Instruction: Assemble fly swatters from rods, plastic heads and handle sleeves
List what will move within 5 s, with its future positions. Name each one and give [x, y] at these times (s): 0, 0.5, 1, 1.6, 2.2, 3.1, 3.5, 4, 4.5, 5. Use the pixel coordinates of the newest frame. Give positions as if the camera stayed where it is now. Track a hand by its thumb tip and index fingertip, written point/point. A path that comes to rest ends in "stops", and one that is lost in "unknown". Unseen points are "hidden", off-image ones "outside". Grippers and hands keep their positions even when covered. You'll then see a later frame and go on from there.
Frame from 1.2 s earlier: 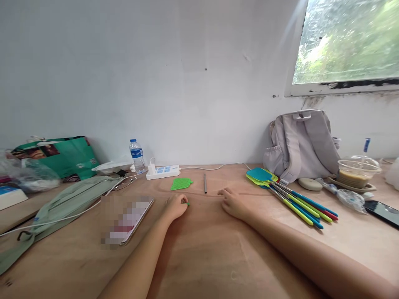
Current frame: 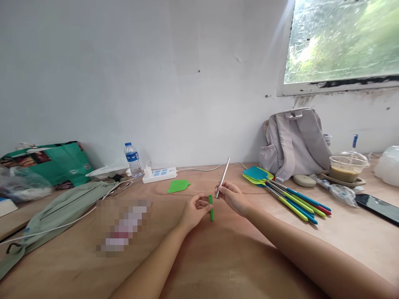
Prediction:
green mesh swatter head: [178, 186] [178, 186] [178, 186] [178, 186] [178, 186] [178, 186] [178, 186] [188, 196] [193, 204] [191, 209]
silver metal rod: [223, 177] [213, 175] [221, 174] [226, 175] [221, 177] [219, 183] [232, 174] [230, 180] [233, 178] [236, 182]
green handle sleeve: [211, 208] [214, 211] [213, 210] [213, 210] [221, 208] [212, 211] [229, 198] [225, 203] [226, 202] [229, 204]
left hand: [213, 206]/[210, 199] [217, 213]/[215, 206] [217, 209]/[214, 202] [217, 209]/[214, 203] [217, 214]/[218, 211] [193, 206]/[198, 202] [178, 200]/[177, 193] [190, 202]/[188, 195] [199, 209]/[194, 199] [196, 219]/[189, 197]
right hand: [219, 187]/[216, 189] [216, 194]/[214, 195] [218, 193]/[215, 193] [221, 193]/[217, 193] [222, 195]/[220, 196] [214, 197]/[211, 200] [234, 174]/[227, 169] [230, 180]/[228, 182] [230, 182]/[226, 186] [231, 179]/[228, 190]

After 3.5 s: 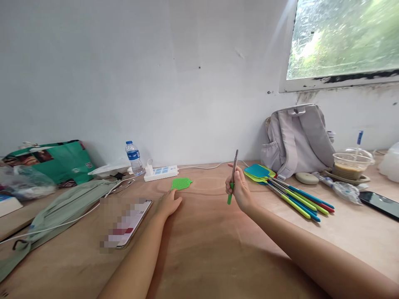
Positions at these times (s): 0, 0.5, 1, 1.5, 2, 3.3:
green mesh swatter head: [181, 184] [189, 194] [194, 202] [191, 207] [194, 208] [189, 197]
silver metal rod: [234, 171] [232, 177] [232, 175] [230, 181] [229, 189] [218, 193]
green handle sleeve: [230, 196] [227, 201] [227, 199] [230, 202] [231, 214] [254, 204]
left hand: [179, 198]/[178, 191] [191, 200]/[189, 193] [201, 207]/[195, 197] [197, 217]/[190, 195] [199, 200]/[198, 200] [187, 186]/[192, 185]
right hand: [236, 172]/[228, 167] [231, 178]/[229, 180] [231, 180]/[228, 184] [232, 177]/[229, 188] [230, 182]/[225, 186] [218, 195]/[216, 196]

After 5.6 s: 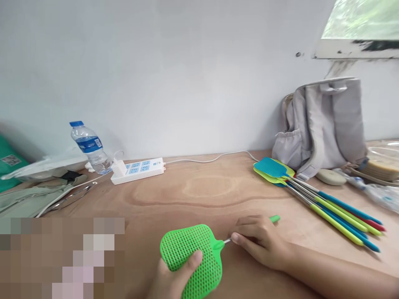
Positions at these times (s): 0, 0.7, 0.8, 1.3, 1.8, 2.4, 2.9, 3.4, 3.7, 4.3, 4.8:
green mesh swatter head: [191, 260] [225, 291] [227, 291] [219, 257] [286, 154] [272, 185] [272, 185] [272, 185] [272, 185] [272, 185] [232, 205]
silver metal rod: [237, 238] [291, 285] [287, 281] [288, 259] [316, 181] [310, 203] [310, 203] [310, 203] [310, 203] [289, 209] [271, 214]
left hand: [202, 248]/[199, 240] [237, 280]/[226, 259] [241, 275]/[228, 255] [217, 246]/[214, 235] [195, 227]/[200, 228] [220, 240]/[218, 247] [213, 247]/[211, 250] [215, 249]/[212, 254] [217, 250]/[213, 255] [215, 249]/[212, 254] [223, 248]/[225, 218]
right hand: [234, 237]/[234, 247] [265, 269]/[261, 270] [265, 263]/[261, 266] [292, 251]/[273, 239] [315, 188]/[307, 188] [251, 241]/[248, 236] [242, 241]/[248, 242] [247, 240]/[253, 244] [247, 239]/[252, 242] [290, 200]/[283, 195] [275, 213]/[262, 208]

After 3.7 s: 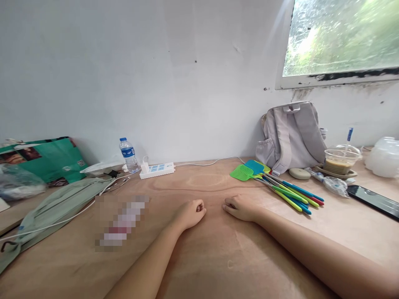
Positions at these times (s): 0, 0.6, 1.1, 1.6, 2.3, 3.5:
green mesh swatter head: [242, 173] [242, 173] [215, 185] [204, 198] [203, 197] [205, 201]
silver metal rod: [264, 183] [250, 186] [238, 189] [223, 205] [220, 204] [223, 201]
green handle sleeve: [289, 201] [289, 201] [281, 196] [268, 225] hidden [265, 205]
left hand: [204, 211]/[202, 214] [203, 210]/[202, 214] [207, 207]/[208, 189] [206, 202]/[209, 205] [201, 199]/[203, 204] [203, 202]/[201, 204]
right hand: [225, 207]/[230, 212] [258, 185]/[255, 183] [245, 192]/[239, 191] [219, 206]/[221, 207] [218, 204]/[220, 212] [225, 202]/[227, 206]

